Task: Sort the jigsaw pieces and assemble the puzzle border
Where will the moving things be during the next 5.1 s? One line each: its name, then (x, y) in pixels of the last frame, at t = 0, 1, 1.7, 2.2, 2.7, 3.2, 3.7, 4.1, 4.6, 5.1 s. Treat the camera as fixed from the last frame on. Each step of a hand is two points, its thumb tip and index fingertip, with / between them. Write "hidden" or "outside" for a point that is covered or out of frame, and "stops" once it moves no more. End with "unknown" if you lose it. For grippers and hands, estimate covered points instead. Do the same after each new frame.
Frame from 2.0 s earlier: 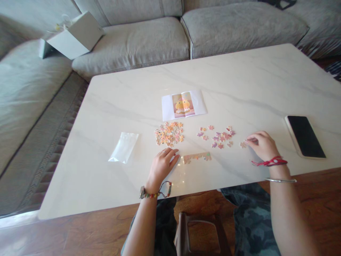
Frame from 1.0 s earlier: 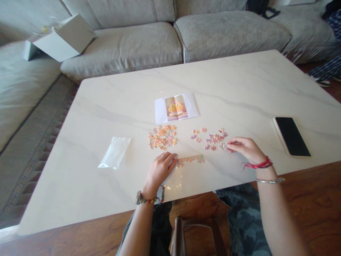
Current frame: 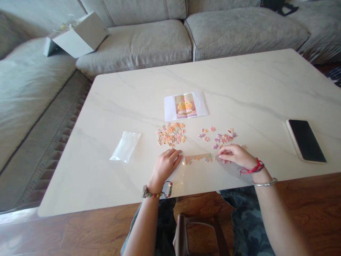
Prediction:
small beige jigsaw piece: (216, 157) (243, 147) (243, 147) (243, 147) (243, 147) (243, 147) (243, 147) (243, 147) hidden hidden
small pinkish jigsaw piece: hidden hidden hidden hidden (222, 149) (193, 158) (232, 149) stops
left hand: (181, 157)/(182, 154) (185, 156)/(185, 153) (183, 157)/(184, 154) (184, 157)/(185, 154) (189, 156)/(189, 153) (186, 154)/(187, 151) (187, 153)/(188, 150) (190, 148)/(191, 146) (190, 148)/(191, 146) (189, 151)/(191, 149)
right hand: (220, 158)/(219, 158) (253, 148)/(250, 147) (228, 148)/(227, 144) (229, 148)/(231, 146) (224, 151)/(224, 149) (195, 163)/(195, 160) (233, 152)/(234, 150) (254, 145)/(253, 144) (238, 148)/(237, 145) (232, 150)/(231, 146)

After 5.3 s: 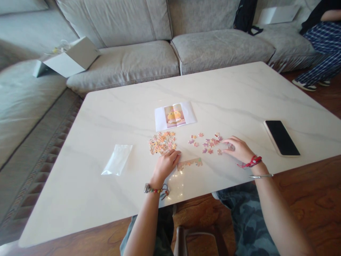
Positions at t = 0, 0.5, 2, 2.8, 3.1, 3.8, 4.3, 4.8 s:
small beige jigsaw piece: (230, 149) (230, 149) (230, 149) (230, 149) (230, 149) (230, 149) (228, 149) (201, 165)
left hand: (179, 157)/(181, 155) (179, 157)/(181, 155) (180, 157)/(182, 154) (179, 156)/(181, 154) (179, 156)/(182, 154) (179, 156)/(181, 153) (180, 156)/(181, 154) (177, 163)/(179, 160)
right hand: (223, 150)/(221, 145) (219, 155)/(219, 154) (216, 141)/(216, 143) (221, 152)/(220, 150) (220, 154)/(220, 155) (234, 140)/(233, 140) (229, 151)/(230, 149) (204, 169)/(203, 167)

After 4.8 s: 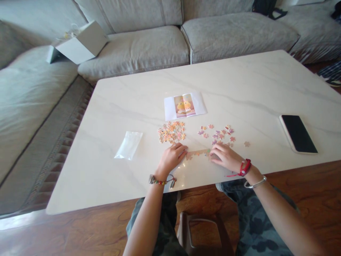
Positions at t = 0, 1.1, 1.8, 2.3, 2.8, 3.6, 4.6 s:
small beige jigsaw piece: (210, 155) (210, 157) (210, 156) (215, 161) (211, 160) stops
left hand: (185, 152)/(188, 150) (190, 154)/(194, 149) (203, 161)/(210, 155) stops

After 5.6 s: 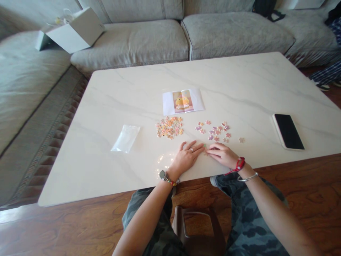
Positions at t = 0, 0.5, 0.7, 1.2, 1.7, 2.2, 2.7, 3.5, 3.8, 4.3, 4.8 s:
small tan jigsaw piece: (241, 140) (241, 140) (241, 141) (229, 143) (192, 157) (184, 158) (184, 156) stops
left hand: (198, 155)/(206, 149) (196, 154)/(205, 146) (196, 154)/(205, 145) (179, 155)/(183, 151) (178, 157)/(184, 151) (177, 159)/(183, 151) (177, 159)/(182, 151) (183, 159)/(184, 152) (183, 159)/(183, 152) (183, 159)/(182, 151) (182, 144)/(183, 142)
right hand: (210, 155)/(205, 155) (244, 145)/(244, 137) (241, 143)/(243, 140) (231, 146)/(231, 144) (195, 158)/(193, 157) (189, 159)/(187, 158) (188, 158)/(187, 159) (192, 159)/(186, 155) (191, 159)/(187, 157) (230, 132)/(225, 130) (227, 136)/(228, 136)

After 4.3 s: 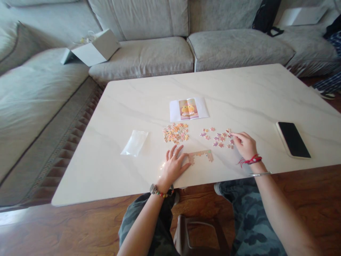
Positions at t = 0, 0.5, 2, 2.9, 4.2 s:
small pinkish jigsaw piece: (231, 146) (231, 146) (229, 146) (212, 160) (210, 162)
left hand: (189, 163)/(188, 156) (188, 149)/(189, 148) (185, 150)/(187, 150) (191, 159)/(193, 155) (191, 159)/(193, 156)
right hand: (235, 138)/(230, 136) (232, 142)/(232, 142) (229, 147)/(228, 148) (214, 162)/(212, 162) (213, 165)/(208, 166)

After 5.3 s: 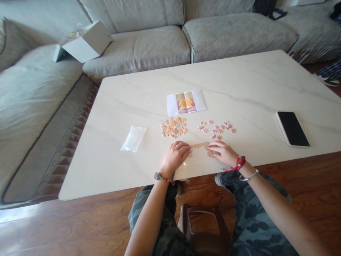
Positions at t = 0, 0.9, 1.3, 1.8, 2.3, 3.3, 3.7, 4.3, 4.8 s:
left hand: (190, 151)/(191, 149) (189, 151)/(191, 149) (190, 151)/(191, 148) (190, 150)/(191, 149) (190, 150)/(191, 149) (188, 146)/(189, 145) (186, 141)/(188, 140) (187, 140)/(189, 138) (194, 134)/(196, 133)
right hand: (211, 155)/(206, 150) (208, 147)/(204, 145) (208, 146)/(203, 146) (208, 147)/(204, 145) (208, 147)/(203, 146) (214, 140)/(209, 139) (233, 126)/(230, 125) (233, 125)/(230, 124) (234, 133)/(234, 133)

